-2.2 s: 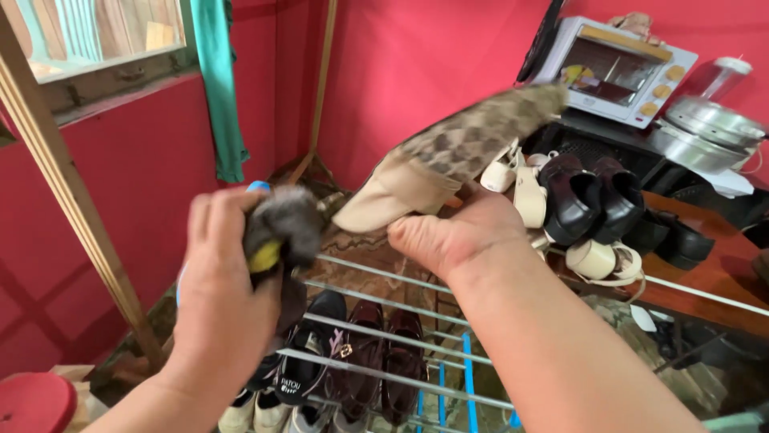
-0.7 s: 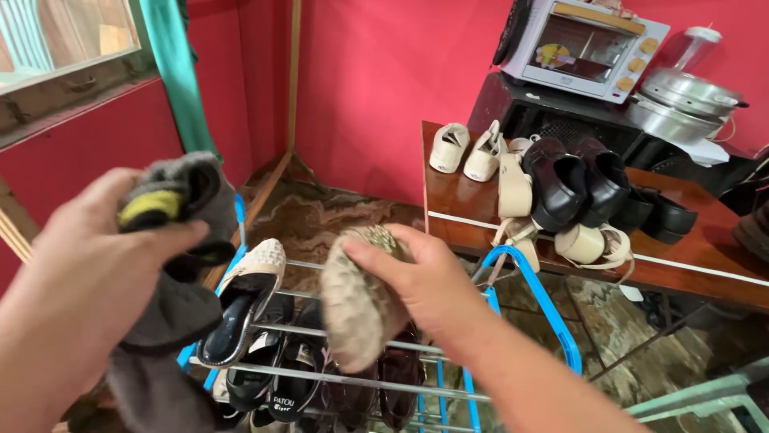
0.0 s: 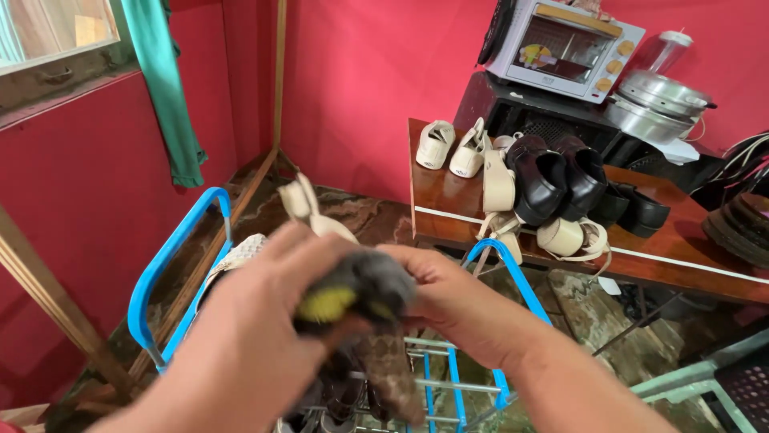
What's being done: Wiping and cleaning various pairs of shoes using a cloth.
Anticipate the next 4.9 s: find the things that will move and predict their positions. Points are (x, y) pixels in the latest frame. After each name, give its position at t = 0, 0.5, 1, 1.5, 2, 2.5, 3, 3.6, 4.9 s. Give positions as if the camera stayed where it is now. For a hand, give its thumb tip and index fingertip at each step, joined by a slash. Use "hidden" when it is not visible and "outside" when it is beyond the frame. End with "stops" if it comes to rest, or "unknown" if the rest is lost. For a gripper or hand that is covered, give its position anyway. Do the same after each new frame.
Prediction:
grey and yellow cloth: (348, 298) (281, 236) (210, 234) (148, 278) (180, 309) (245, 385) (243, 378) (238, 398) (195, 408)
beige patterned pointed mule: (367, 337) (349, 346) (335, 352) (286, 386) (306, 345) (333, 261) (323, 274) (304, 299) (310, 308)
beige patterned pointed mule: (237, 257) (237, 257) (237, 257) (237, 257) (237, 257) (237, 257) (237, 257) (237, 257) (226, 272)
left hand: (355, 315)/(347, 256) (282, 261)/(293, 195) (222, 244)/(214, 189) (168, 287)/(154, 239) (195, 313)/(158, 295) (260, 402)/(242, 363) (278, 373)/(260, 360) (263, 384)/(260, 381) (206, 340)/(186, 370)
right hand: (372, 312)/(346, 273) (367, 353)/(349, 323) (373, 376)/(361, 351) (346, 418)/(339, 394) (330, 286)/(314, 307) (371, 254)/(334, 251) (356, 260)/(322, 267) (323, 274)/(305, 276) (305, 363)/(311, 357)

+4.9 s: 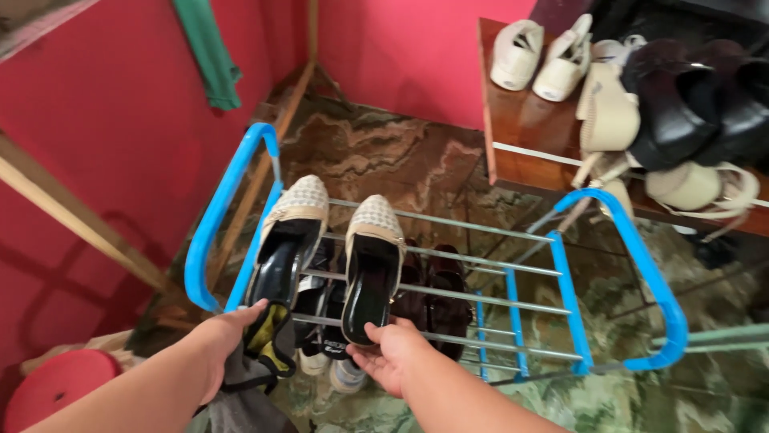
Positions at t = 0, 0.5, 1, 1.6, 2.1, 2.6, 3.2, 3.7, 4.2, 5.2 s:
grey and yellow cloth: (258, 367) (271, 359) (300, 380) (312, 414) (269, 368) (277, 350) (288, 350) (340, 345) (404, 311) (421, 205)
beige patterned pointed mule: (373, 269) (384, 309) (420, 343) (512, 402) (403, 314) (343, 275) (315, 288) outside stops
beige patterned pointed mule: (288, 244) (291, 247) (357, 350) outside (318, 311) (267, 258) (254, 264) outside stops
left hand: (264, 301)/(245, 326) (271, 299)/(272, 325) (307, 325)/(325, 346) (320, 362)/(321, 380) (279, 307)/(263, 342) (276, 296)/(254, 322) (261, 305)/(259, 324) (327, 301)/(344, 316) (396, 254)/(415, 279) (471, 113)/(435, 101)
right hand: (369, 328)/(373, 319) (396, 369)/(403, 347) (406, 361)/(398, 351) (425, 367)/(420, 347) (392, 318)/(385, 312) (367, 308)/(363, 301) (338, 308)/(328, 312) (352, 306)/(332, 315) (413, 258)/(388, 265) (490, 161)/(527, 102)

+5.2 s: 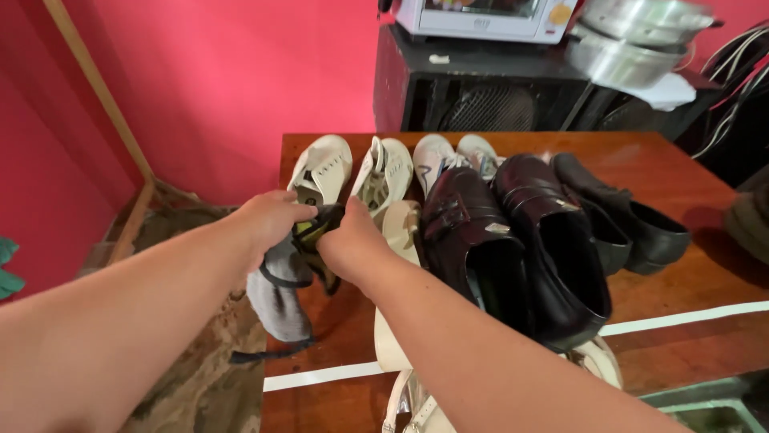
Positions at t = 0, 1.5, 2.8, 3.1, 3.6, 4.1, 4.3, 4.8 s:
grey and yellow cloth: (292, 267) (405, 432) outside (468, 426) outside (345, 276) (375, 279) (324, 257)
cream laceless sneaker: (320, 172) (387, 299) (416, 272) (417, 287) (390, 313) (402, 311) (404, 306) (411, 347)
left hand: (314, 208)/(300, 201) (389, 364)/(357, 336) (455, 398)/(406, 314) (463, 430)/(433, 358) outside (337, 216)/(333, 210) (402, 262)/(373, 230) (368, 241)/(339, 210)
right hand: (318, 235)/(347, 201) (392, 305)/(410, 302) (428, 250)/(405, 264) (432, 271)/(408, 268) (424, 287)/(401, 278) (450, 286)/(418, 291) (457, 283)/(420, 286) (474, 328)/(438, 336)

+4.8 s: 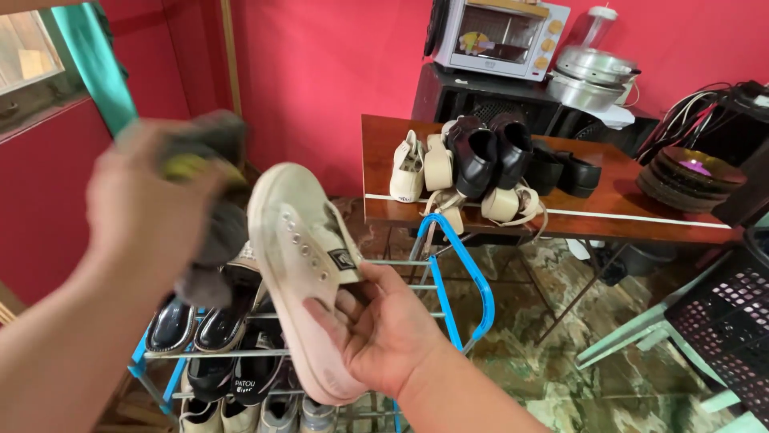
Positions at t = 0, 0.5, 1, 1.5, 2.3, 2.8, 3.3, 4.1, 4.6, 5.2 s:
grey and yellow cloth: (207, 198) (254, 188) (325, 249) (372, 314) (367, 319) (346, 284) (305, 248) (302, 225) (303, 200) (319, 266)
cream laceless sneaker: (306, 279) (318, 249) (343, 306) (330, 268) (325, 265) (336, 251) (362, 273) (359, 332) (338, 244) (346, 227)
left hand: (245, 182)/(222, 159) (281, 182)/(262, 156) (316, 251)/(323, 215) (361, 305)/(379, 268) (359, 321)/(366, 281) (341, 271)/(347, 240) (342, 238)/(338, 231) (319, 156)/(308, 153) (350, 206)/(293, 171) (337, 252)/(321, 213)
right hand: (362, 260)/(330, 269) (392, 219)/(342, 238) (373, 243)/(357, 259) (385, 237)/(347, 250) (381, 224)/(317, 254) (393, 209)/(330, 223) (398, 203)/(345, 210) (368, 175)/(319, 177) (304, 218)/(289, 210) (374, 169)/(330, 172)

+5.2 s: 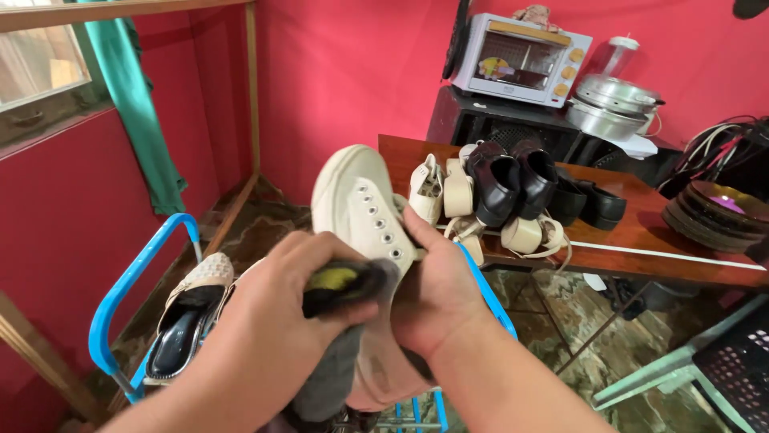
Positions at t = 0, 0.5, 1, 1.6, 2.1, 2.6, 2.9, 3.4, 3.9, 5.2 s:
grey and yellow cloth: (339, 313) (329, 260) (260, 193) (334, 274) (268, 231) (271, 240) (235, 234) (336, 297) (307, 253) (282, 258)
cream laceless sneaker: (367, 265) (366, 296) (350, 297) (368, 336) (350, 323) (341, 338) (339, 332) (362, 319) (359, 304) (382, 312)
left hand: (359, 297)/(344, 254) (330, 245)/(356, 202) (293, 199)/(287, 162) (290, 278)/(314, 223) (288, 245)/(321, 190) (256, 242)/(273, 195) (243, 253)/(269, 201) (305, 283)/(332, 233) (286, 273)/(305, 223) (260, 277)/(277, 218)
right hand: (399, 206)/(353, 206) (393, 226)/(337, 233) (393, 230)/(357, 218) (395, 244)/(340, 260) (391, 246)/(339, 270) (372, 252)/(331, 274) (379, 257)/(330, 281) (415, 238)/(348, 256) (472, 247)/(359, 242) (314, 345)/(313, 381)

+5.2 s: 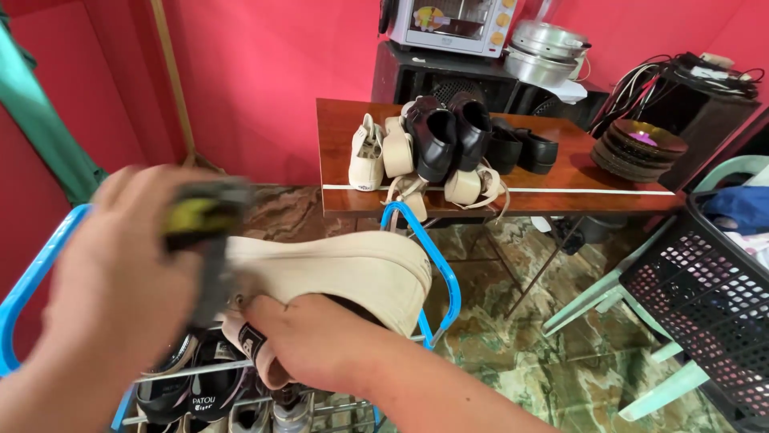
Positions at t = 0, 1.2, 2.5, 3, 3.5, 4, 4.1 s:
grey and yellow cloth: (204, 235) (112, 233) (158, 215) (302, 244) (364, 280) (347, 301) (227, 251)
cream laceless sneaker: (324, 279) (297, 281) (312, 275) (342, 272) (200, 259) (310, 254) (309, 271)
left hand: (181, 258)/(191, 192) (134, 237)/(133, 186) (167, 242)/(191, 185) (205, 264)/(251, 226) (279, 274)/(329, 214) (266, 301)/(323, 244) (188, 277)/(232, 224)
right hand: (253, 320)/(258, 356) (246, 311)/(269, 374) (261, 321)/(235, 294) (254, 321)/(241, 296) (237, 343)/(214, 303) (228, 296)/(218, 269) (231, 294)/(219, 270)

